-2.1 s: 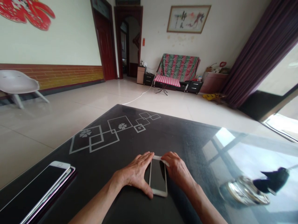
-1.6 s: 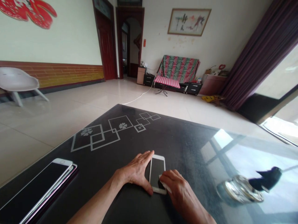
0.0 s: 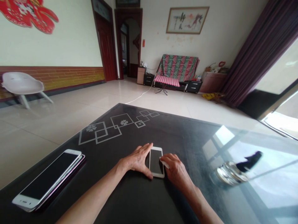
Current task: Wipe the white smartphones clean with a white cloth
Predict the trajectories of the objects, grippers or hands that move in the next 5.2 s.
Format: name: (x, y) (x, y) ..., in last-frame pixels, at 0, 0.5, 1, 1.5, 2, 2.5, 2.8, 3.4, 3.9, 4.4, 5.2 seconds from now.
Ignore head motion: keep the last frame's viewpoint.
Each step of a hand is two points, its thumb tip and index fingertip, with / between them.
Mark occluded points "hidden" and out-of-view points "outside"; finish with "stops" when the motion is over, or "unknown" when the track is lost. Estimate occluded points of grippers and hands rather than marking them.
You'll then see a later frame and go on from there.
white smartphone: (156, 162) (157, 162) (157, 164) (156, 160) (157, 157) stops
white cloth: (164, 163) (163, 153) (162, 151) (167, 151) (166, 151) (168, 152) (165, 153) (165, 151) (152, 158) (164, 150) (161, 153)
left hand: (152, 179)/(153, 143) (152, 177)/(155, 143) (151, 178)/(156, 144) (147, 165)/(154, 142) (151, 172)/(156, 143) (149, 166)/(156, 141) stops
right hand: (166, 163)/(159, 160) (165, 154)/(159, 150) (164, 151)/(158, 150) (169, 150)/(165, 151) (168, 151)/(161, 148) (169, 152)/(165, 153) (167, 154)/(161, 154) (168, 153)/(161, 152) (157, 161)/(150, 157) (167, 153)/(161, 150) (164, 155)/(158, 152)

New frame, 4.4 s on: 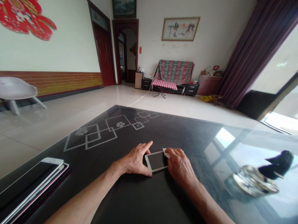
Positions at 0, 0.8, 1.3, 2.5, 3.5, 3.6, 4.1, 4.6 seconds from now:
white cloth: (167, 154) (164, 157) (164, 157) (169, 156) (161, 155) (159, 156) (167, 156) (158, 161)
left hand: (150, 176)/(155, 141) (151, 176)/(155, 141) (150, 175)/(155, 141) (148, 167)/(156, 141) (147, 166)/(154, 141) stops
right hand: (171, 157)/(164, 154) (168, 160)/(160, 156) (168, 159)/(160, 156) (171, 159)/(165, 152) (165, 159)/(157, 154) (162, 160)/(154, 156) (172, 162)/(164, 152) (164, 164)/(156, 157)

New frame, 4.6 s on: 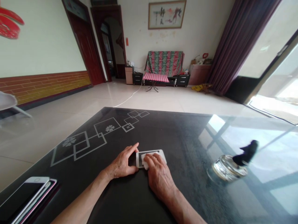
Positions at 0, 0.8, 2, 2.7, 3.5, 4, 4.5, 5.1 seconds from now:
white cloth: (145, 162) (163, 164) (152, 157) (143, 156) (142, 164) (142, 165) (142, 167) (141, 168)
right hand: (151, 165)/(143, 159) (169, 172)/(157, 166) (157, 160)/(148, 155) (148, 161)/(140, 157) (145, 163)/(136, 163) (147, 163)/(137, 165) (149, 167)/(136, 166) (147, 168)/(136, 169)

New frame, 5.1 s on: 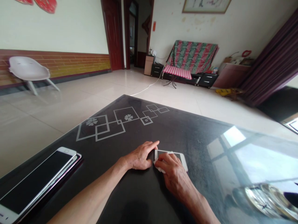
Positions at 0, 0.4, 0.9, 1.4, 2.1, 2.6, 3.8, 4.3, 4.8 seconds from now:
white cloth: (161, 168) (162, 165) (162, 164) (162, 165) (164, 168) (166, 165) (168, 154) (168, 154) (175, 158)
left hand: (149, 161)/(162, 143) (149, 161)/(163, 143) (151, 161)/(163, 143) (151, 161)/(162, 143) (150, 161)/(163, 144) (151, 161)/(163, 143) (151, 161)/(163, 143) (150, 160)/(163, 144) (155, 169)/(163, 144)
right hand: (167, 169)/(155, 168) (165, 169)/(156, 163) (164, 162)/(156, 161) (165, 164)/(155, 164) (164, 166)/(155, 167) (164, 168)/(155, 168) (163, 164)/(156, 165) (164, 166)/(155, 164) (171, 170)/(163, 170)

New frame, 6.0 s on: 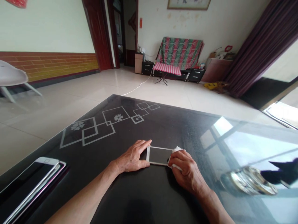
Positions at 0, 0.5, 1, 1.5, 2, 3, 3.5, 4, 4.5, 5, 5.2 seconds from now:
white cloth: (176, 154) (179, 155) (181, 155) (182, 154) (180, 163) (169, 152) (176, 153) (160, 150) (154, 149) (167, 151) (177, 153)
right hand: (175, 163)/(169, 167) (177, 163)/(172, 167) (178, 162)/(173, 168) (179, 156)/(172, 157) (182, 164)/(172, 162) (172, 152)/(163, 150) (180, 154)/(170, 151) (163, 150)/(154, 149) (156, 150)/(147, 148) (171, 151)/(162, 151) (180, 154)/(170, 151)

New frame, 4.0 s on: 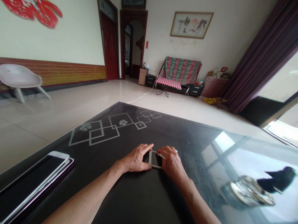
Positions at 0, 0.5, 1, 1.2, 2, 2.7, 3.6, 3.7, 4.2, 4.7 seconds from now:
white cloth: (162, 155) (156, 153) (168, 156) (177, 159) (169, 157) (158, 155) (161, 151) (160, 152) (158, 155) (161, 153)
left hand: (150, 167)/(157, 144) (149, 168)/(153, 140) (149, 167)/(156, 142) (150, 167)/(156, 143) (148, 164)/(155, 143) (147, 163)/(155, 141) stops
right hand: (165, 155)/(156, 153) (158, 154)/(149, 152) (172, 156)/(163, 156) (180, 159)/(171, 157) (172, 162)/(164, 154) (161, 159)/(153, 154) (159, 160)/(150, 153) (158, 161)/(150, 153) (156, 165)/(147, 157) (159, 162)/(151, 156)

